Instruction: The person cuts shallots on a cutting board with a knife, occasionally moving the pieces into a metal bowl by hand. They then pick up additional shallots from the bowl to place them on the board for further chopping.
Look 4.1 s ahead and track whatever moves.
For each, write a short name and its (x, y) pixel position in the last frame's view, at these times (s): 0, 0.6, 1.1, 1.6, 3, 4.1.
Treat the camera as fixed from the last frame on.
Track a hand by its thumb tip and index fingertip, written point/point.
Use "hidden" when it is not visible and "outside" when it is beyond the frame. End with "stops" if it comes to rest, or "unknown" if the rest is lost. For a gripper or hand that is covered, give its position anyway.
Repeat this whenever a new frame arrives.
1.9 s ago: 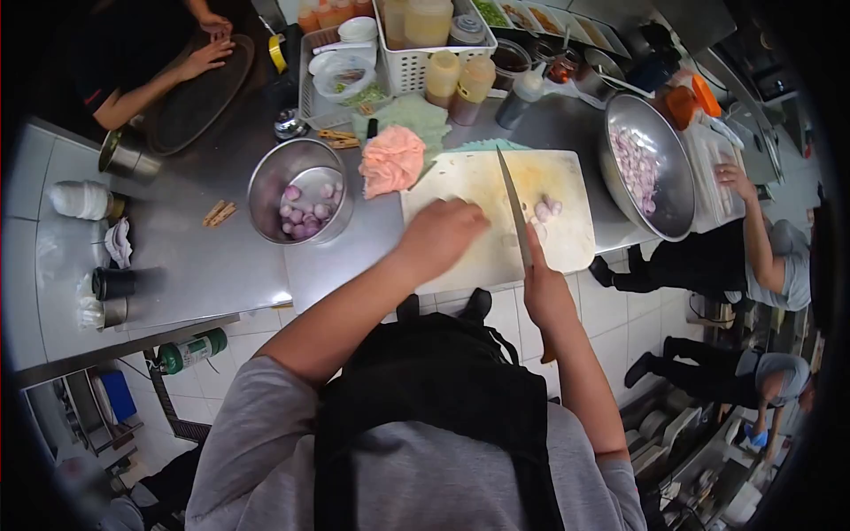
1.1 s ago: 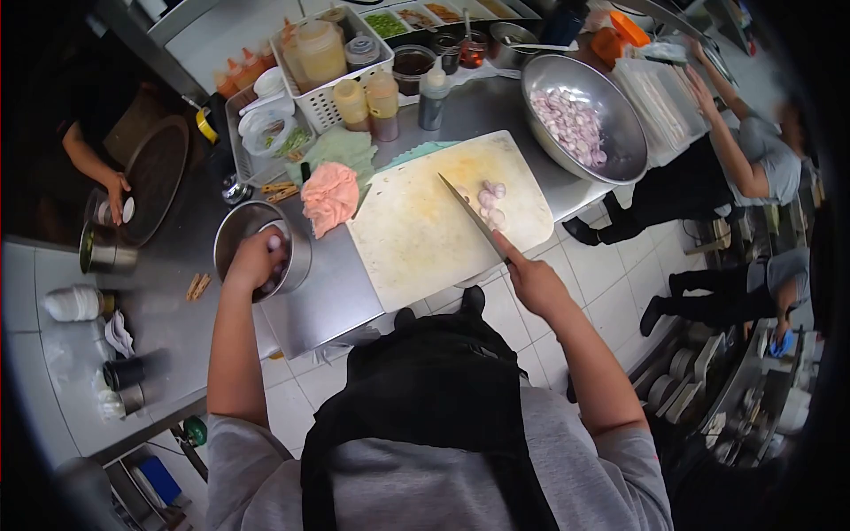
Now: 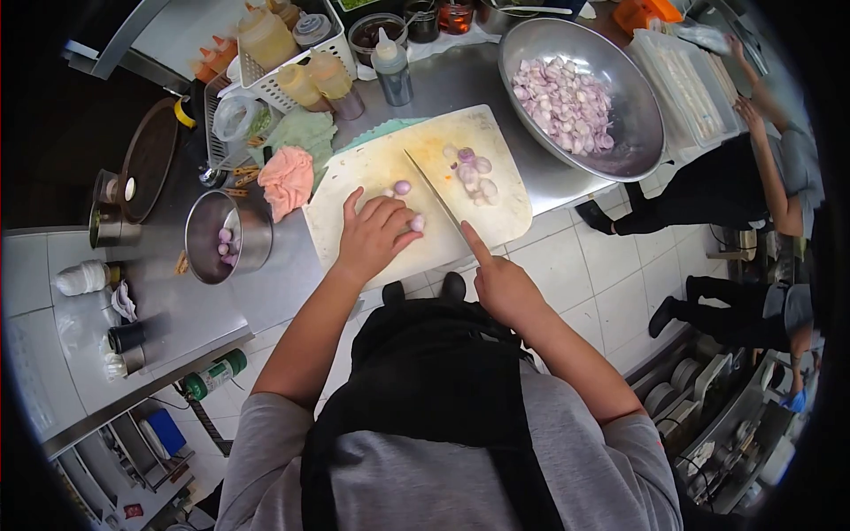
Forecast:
kitchen knife with orange handle: (458, 223) (461, 254) (455, 258) (447, 248) (451, 242) (443, 241)
peeled shallot: (417, 223) (441, 238) stops
left hand: (415, 233)/(410, 213) (435, 245)/(439, 233) (433, 243)/(437, 235) (431, 243)/(436, 234) (429, 245)/(437, 238) (425, 245)/(438, 241)
right hand: (482, 276)/(471, 220) (473, 291)/(481, 282) (472, 294)/(474, 287) (464, 284)/(467, 277) (461, 276)/(466, 268) (455, 278)/(459, 261)

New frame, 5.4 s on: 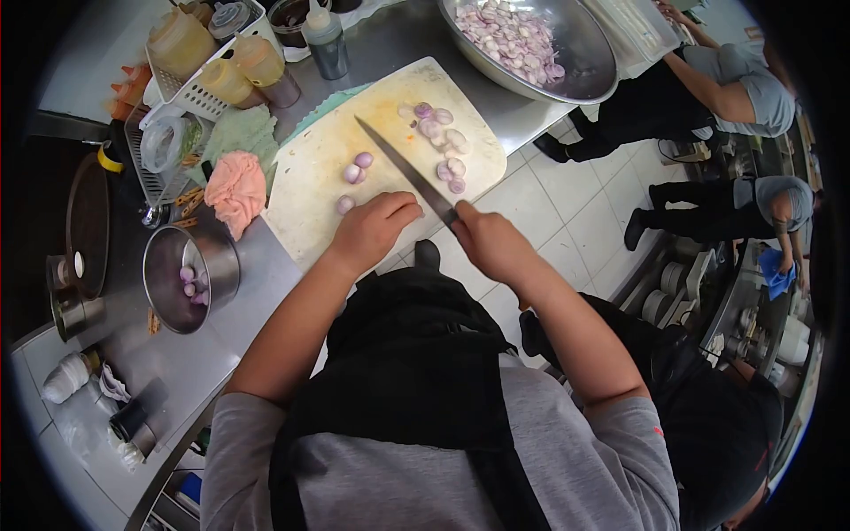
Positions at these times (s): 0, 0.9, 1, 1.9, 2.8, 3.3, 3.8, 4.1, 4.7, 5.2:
kitchen knife with orange handle: (438, 202) (445, 231) (458, 248) (467, 247) (446, 238) (436, 234) (429, 231) (427, 226) (445, 231) (449, 231)
peeled shallot: (364, 159) (364, 159) (364, 159) hidden (403, 206) (402, 203) (402, 204) (402, 202) (405, 205) (411, 206)
left hand: (403, 215)/(417, 210) (409, 213)/(416, 206) (408, 214)/(415, 206) (371, 163)/(373, 142) (408, 211)/(406, 199) (404, 208)/(406, 198) (404, 207)/(404, 201) (404, 208)/(402, 201) (397, 207)/(405, 200) (399, 208)/(413, 201)
right hand: (458, 226)/(464, 217) (476, 265)/(477, 256) (490, 282)/(491, 274) (497, 276)/(505, 271) (480, 276)/(482, 269) (464, 271)/(466, 266) (457, 269)/(460, 265) (452, 259)/(455, 250) (472, 262)/(473, 254) (483, 265)/(482, 258)

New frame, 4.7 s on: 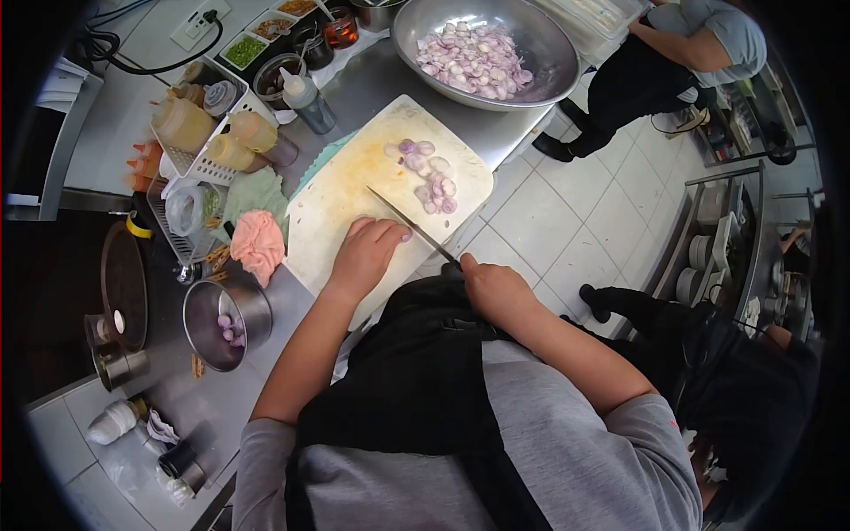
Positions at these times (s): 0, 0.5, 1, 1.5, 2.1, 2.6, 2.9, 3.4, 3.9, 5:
kitchen knife with orange handle: (444, 252) (446, 252) (437, 249) (432, 248) (425, 243) (448, 254) (441, 243) (432, 255) (426, 253) (435, 231)
peeled shallot: (361, 220) (361, 220) (361, 220) (361, 220) (361, 220) (364, 233) (399, 233) (390, 237) stops
left hand: (397, 238)/(402, 231) (398, 239)/(409, 230) (399, 240)/(408, 232) (401, 241)/(405, 232) (402, 242)/(407, 233) (371, 233)/(363, 218) (400, 240)/(396, 229) (388, 242)/(388, 228) stops
right hand: (473, 276)/(473, 268) (483, 277)/(481, 271) (476, 275)/(472, 268) (468, 275)/(465, 266) (463, 267)/(459, 258) (484, 276)/(482, 268) (474, 265)/(471, 255) (472, 284)/(469, 275) (465, 279)/(461, 269) (466, 257)/(463, 247)

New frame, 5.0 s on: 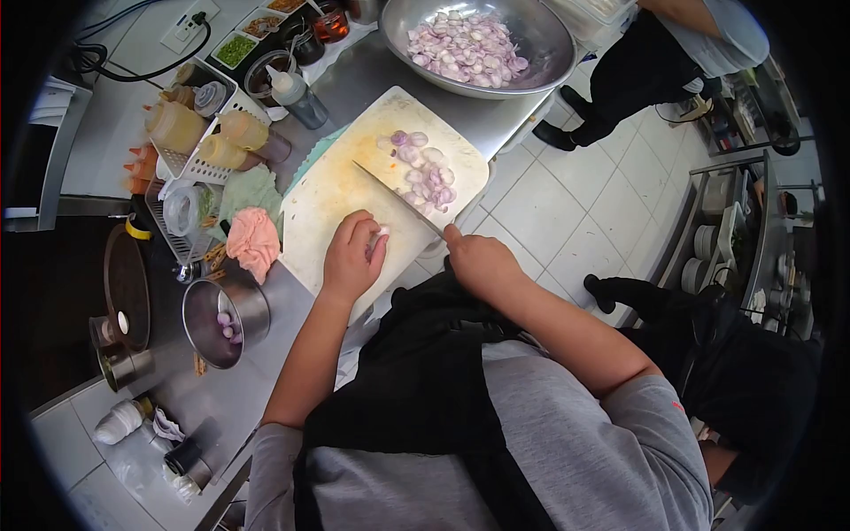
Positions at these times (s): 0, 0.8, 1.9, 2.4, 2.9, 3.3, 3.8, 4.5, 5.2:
kitchen knife with orange handle: (429, 223) (430, 239) (427, 251) (429, 252) (422, 251) (414, 244) (410, 244) (402, 232) (422, 244)
left hand: (382, 233)/(376, 224) (381, 222)/(376, 212) (389, 242)/(394, 234) (383, 238)/(391, 231) (384, 238)/(390, 229) (382, 237)/(389, 230) (382, 238)/(387, 231) (382, 237)/(387, 229) (386, 249)/(381, 236)
right hand: (461, 250)/(458, 239) (460, 264)/(460, 254) (463, 275)/(460, 266) (468, 281)/(465, 272) (459, 277)/(456, 269) (450, 268)/(447, 261) (447, 267)/(443, 259) (440, 256)/(436, 246) (460, 269)/(456, 257)

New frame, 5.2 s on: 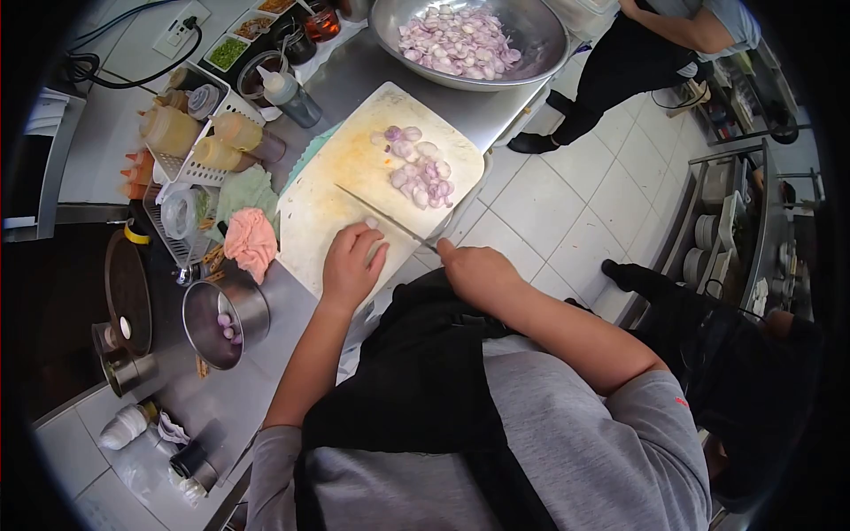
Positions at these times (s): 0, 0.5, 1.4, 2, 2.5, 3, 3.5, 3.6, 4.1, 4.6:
kitchen knife with orange handle: (418, 239) (428, 231) (416, 236) (405, 231) (402, 231) (401, 232) (399, 230) (390, 221) (413, 233) (413, 218)
peeled shallot: hidden (351, 230) (392, 229) (394, 229) (391, 229) (394, 229) (392, 230) (391, 232) (360, 249) (368, 249)
left hand: (383, 244)/(377, 232) (362, 220)/(355, 209) (392, 236)/(393, 227) (391, 236)/(393, 228) (385, 236)/(392, 228) (386, 242)/(390, 231) (388, 242)/(390, 231) (389, 244)/(391, 233) (371, 257)/(356, 236) (424, 249)/(427, 199)
right hand: (457, 263)/(453, 251) (463, 257)/(459, 246) (451, 260)/(449, 251) (444, 255)/(442, 249) (439, 257)/(438, 249) (436, 259)/(435, 252) (430, 255)/(428, 247) (419, 243)/(419, 235) (441, 246)/(445, 236) (446, 248)/(443, 222)

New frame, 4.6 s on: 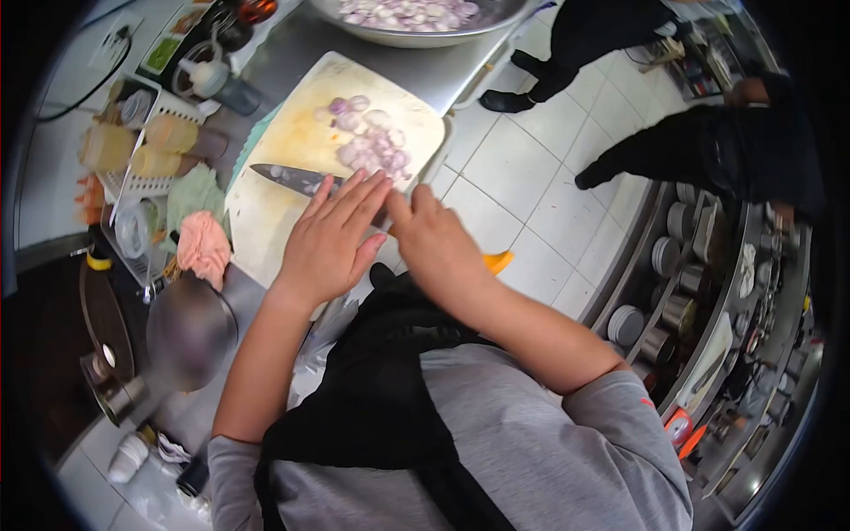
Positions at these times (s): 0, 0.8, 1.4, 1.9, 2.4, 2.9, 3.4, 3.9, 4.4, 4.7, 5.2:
kitchen knife with orange handle: (365, 198) (462, 263) (542, 260) (568, 240) (438, 247) (388, 151) (365, 188) (363, 185) (362, 184) (368, 190) (381, 195)
peeled shallot: (321, 238) (334, 239) hidden hidden (281, 240) (254, 282) (304, 238) (325, 200) (314, 197) stops
left hand: (380, 231)/(376, 174) (299, 168)/(304, 132) (365, 231)/(367, 197) (360, 229)/(344, 198) (293, 239)/(272, 232) (273, 281)/(255, 276) (325, 238)/(306, 231) (337, 207)/(323, 200) (327, 205)/(317, 193) (330, 208)/(325, 196) (331, 209)/(325, 198)
right hand: (406, 227)/(400, 198) (497, 321)/(506, 289) (556, 271)/(552, 261) (577, 259)/(576, 242) (476, 262)/(482, 250) (421, 144)/(424, 133) (399, 177)/(402, 162) (416, 187)/(402, 175) (408, 189)/(394, 175) (415, 196)/(401, 181) (437, 201)/(418, 186)

